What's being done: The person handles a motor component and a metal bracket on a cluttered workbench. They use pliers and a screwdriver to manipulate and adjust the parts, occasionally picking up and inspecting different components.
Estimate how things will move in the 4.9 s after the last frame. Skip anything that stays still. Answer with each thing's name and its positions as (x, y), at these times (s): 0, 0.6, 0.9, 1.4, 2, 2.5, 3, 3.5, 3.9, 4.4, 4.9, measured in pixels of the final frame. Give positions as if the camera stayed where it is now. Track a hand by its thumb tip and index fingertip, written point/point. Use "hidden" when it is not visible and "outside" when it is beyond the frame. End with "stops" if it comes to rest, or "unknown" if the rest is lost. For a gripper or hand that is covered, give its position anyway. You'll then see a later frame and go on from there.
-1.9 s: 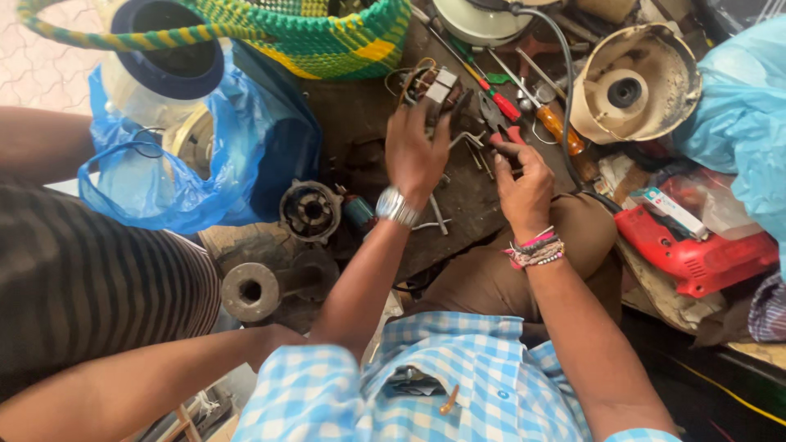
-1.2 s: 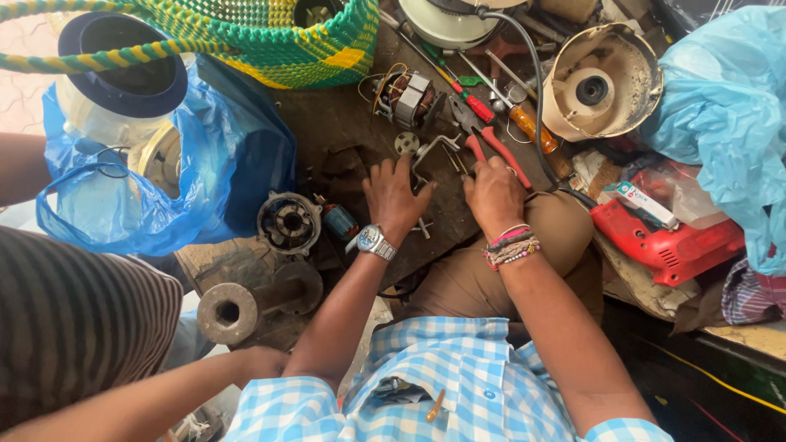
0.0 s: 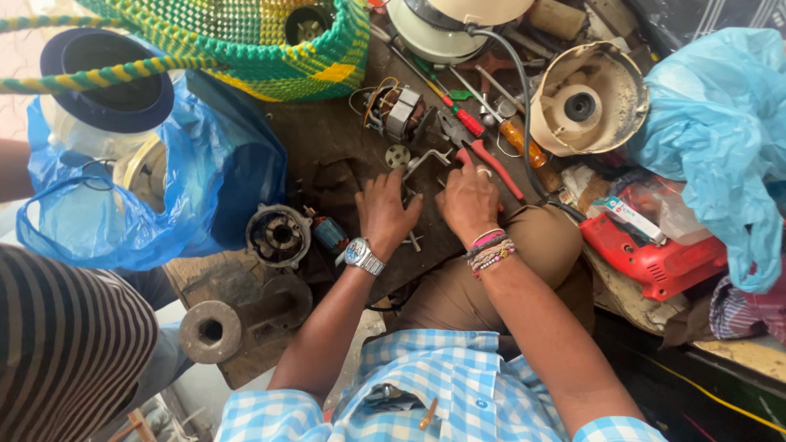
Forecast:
silver metal bracket: (426, 157) (431, 158) (439, 168) (449, 176) (452, 182) (452, 175) (452, 177) (454, 178) (455, 181) (452, 178) (446, 174)
left hand: (419, 197)/(400, 166) (417, 196)/(401, 172) (426, 206)/(417, 180) (428, 199)/(429, 169) (428, 198)/(426, 167) (427, 192)/(425, 168) (426, 192)/(434, 169) (429, 193)/(437, 170) (427, 194)/(436, 170) (425, 194)/(434, 170) (430, 198)/(417, 162)
right hand: (443, 192)/(456, 182) (501, 163)/(506, 162) (473, 172)/(477, 157) (475, 175)/(474, 160) (466, 194)/(463, 166) (458, 191)/(466, 167) (455, 196)/(460, 160) (459, 195)/(454, 166) (459, 195)/(457, 171) (456, 195)/(462, 164) (456, 199)/(460, 164)

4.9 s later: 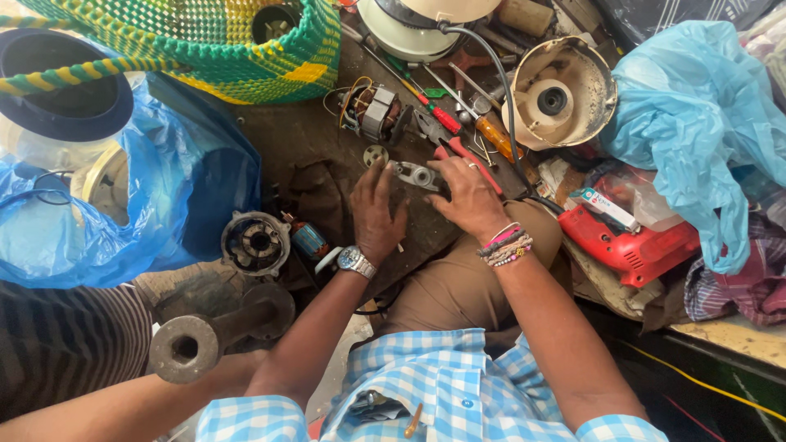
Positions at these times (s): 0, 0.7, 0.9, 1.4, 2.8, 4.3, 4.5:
thin T-shaped metal wrench: (399, 247) hidden hidden hidden (389, 224) (484, 180) (484, 180)
left hand: (404, 200)/(388, 164) (404, 202)/(375, 166) (404, 202)/(375, 165) (403, 197)/(375, 158) (379, 250)/(397, 233) (444, 226)/(420, 182) (444, 221)/(420, 177)
right hand: (430, 199)/(431, 164) (431, 196)/(436, 165) (429, 197)/(436, 166) (421, 201)/(438, 164) (442, 172)/(445, 165) (566, 159)/(579, 152) (558, 144)/(563, 150)

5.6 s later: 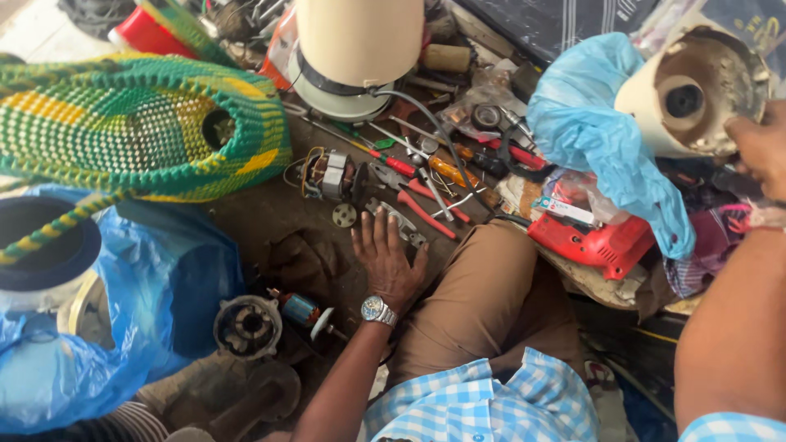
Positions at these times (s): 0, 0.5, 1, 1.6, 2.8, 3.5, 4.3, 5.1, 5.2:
cream mixer housing with black coupler: (694, 96) (673, 98) stops
small oil bottle with red nozzle: (447, 58) (447, 58) (447, 58) (447, 49) (420, 111) stops
small dark round part: hidden (537, 70) (471, 35) hidden hidden hidden hidden hidden hidden
left hand: (425, 245)/(391, 216) (428, 247)/(392, 216) (428, 247)/(390, 215) (428, 245)/(390, 213) (429, 244)/(391, 211) (433, 244)/(392, 209) (422, 244)/(364, 217) (385, 231)/(389, 192) (386, 228)/(389, 194)
right hand: (731, 121)/(727, 125) (519, 88)/(531, 54) (470, 54)/(473, 37) (450, 63)/(477, 49) (457, 35)/(460, 23) (439, 34)/(436, 33) (411, 201)/(407, 197) (412, 216)/(416, 201) (405, 233)/(413, 207)

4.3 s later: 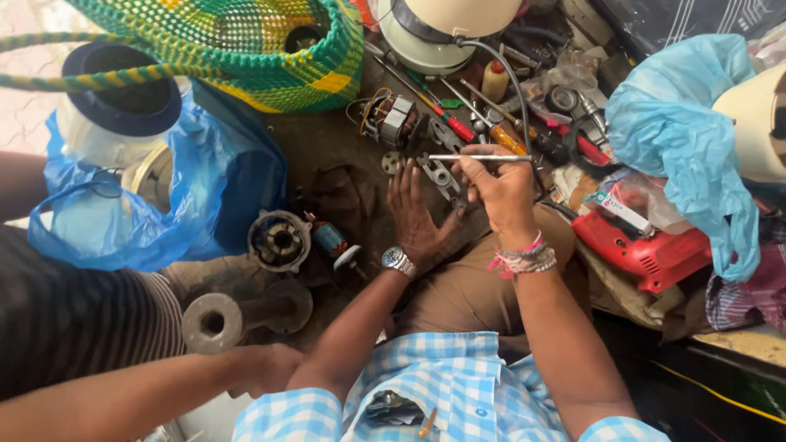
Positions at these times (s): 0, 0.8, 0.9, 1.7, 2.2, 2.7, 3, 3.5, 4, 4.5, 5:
silver metal bracket: (441, 176) (441, 176) (446, 178) (461, 167) (465, 168) (467, 169) (467, 172) (467, 172) stops
straight steel rod: (479, 157) (475, 162) (486, 152) (488, 142) stops
left hand: (461, 209)/(414, 166) (428, 188)/(443, 150) (429, 186)/(443, 153) (437, 138)/(443, 163) (442, 137)/(453, 159) (450, 139)/(450, 164) (454, 144)/(449, 168) (448, 144)/(449, 166) (441, 143)/(445, 162) stops
right hand: (468, 158)/(465, 154) (460, 178)/(468, 165) (448, 193)/(464, 170) (489, 157)/(482, 172) (494, 150)/(488, 169) (498, 149)/(489, 167) (500, 150)/(489, 170) (499, 151)/(489, 166) (495, 149)/(482, 163) stops

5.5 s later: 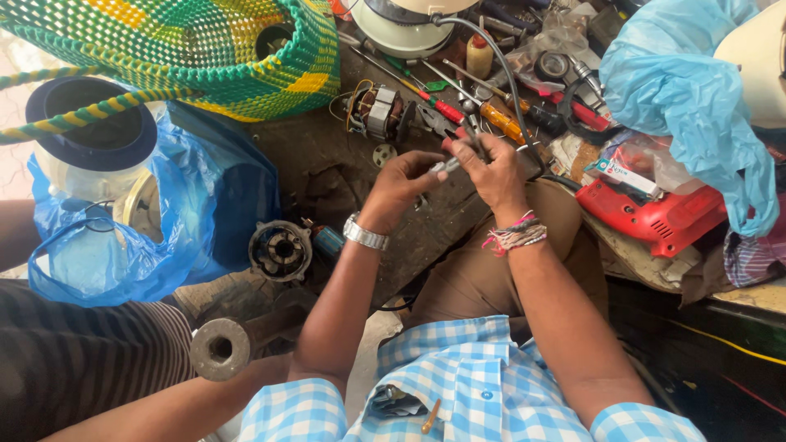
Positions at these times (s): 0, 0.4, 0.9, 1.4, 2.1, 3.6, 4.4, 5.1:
silver metal bracket: (450, 163) (447, 160) (433, 169) (432, 176) (442, 148) (417, 181) (427, 168) (433, 165)
straight steel rod: (474, 138) (481, 149) (479, 146) (480, 147) (468, 172) hidden (487, 136) (487, 136)
left hand: (443, 177)/(444, 161) (446, 176)/(433, 154) (442, 181)/(430, 159) (441, 186)/(433, 165) (432, 169)/(413, 132) (420, 191)/(411, 181) (429, 183)/(423, 166) (434, 180)/(428, 162)
right hand: (462, 143)/(465, 144) (469, 151)/(470, 143) (437, 177)/(441, 167) (437, 172)/(440, 165) (460, 169)/(479, 165) (498, 160)/(469, 126) (421, 223)/(454, 147) (416, 247)/(459, 136)

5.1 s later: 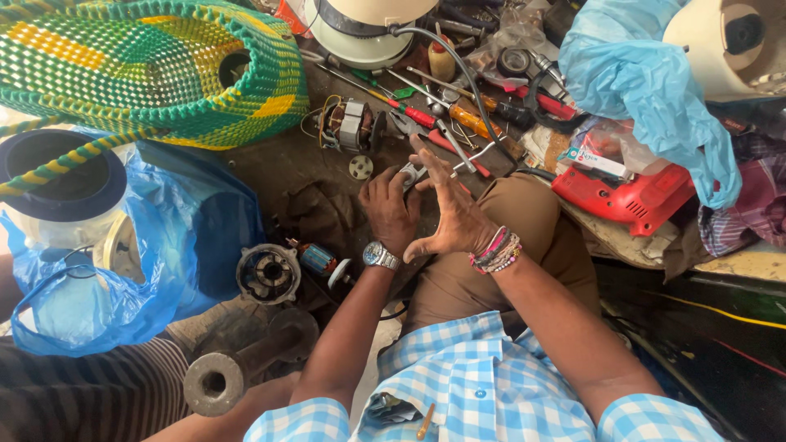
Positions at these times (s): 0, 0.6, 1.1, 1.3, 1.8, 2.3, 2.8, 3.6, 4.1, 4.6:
silver metal bracket: (411, 174) (408, 174) (409, 174) (409, 175) (412, 170) (410, 173) (412, 171) (424, 161) (426, 159) (432, 162)
small green screwdriver: (402, 93) (402, 93) (402, 93) (402, 93) (402, 93) hidden hidden (470, 164) (466, 163) (483, 158)
left hand: (415, 188)/(405, 173) (417, 187)/(404, 171) (416, 186)/(403, 172) (418, 188)/(404, 171) (417, 189)/(403, 170) (416, 191)/(400, 174) (417, 188)/(395, 165) (430, 171)/(417, 152) (432, 171)/(418, 150) (440, 174)/(422, 153)
right hand: (403, 261)/(426, 148) (403, 224)/(438, 143) (404, 227)/(435, 145) (405, 241)/(433, 148) (426, 255)/(436, 135) (374, 90)/(380, 93) (384, 85)/(386, 88) (435, 162)/(439, 157) (432, 162)/(438, 156) (445, 151)/(450, 144)

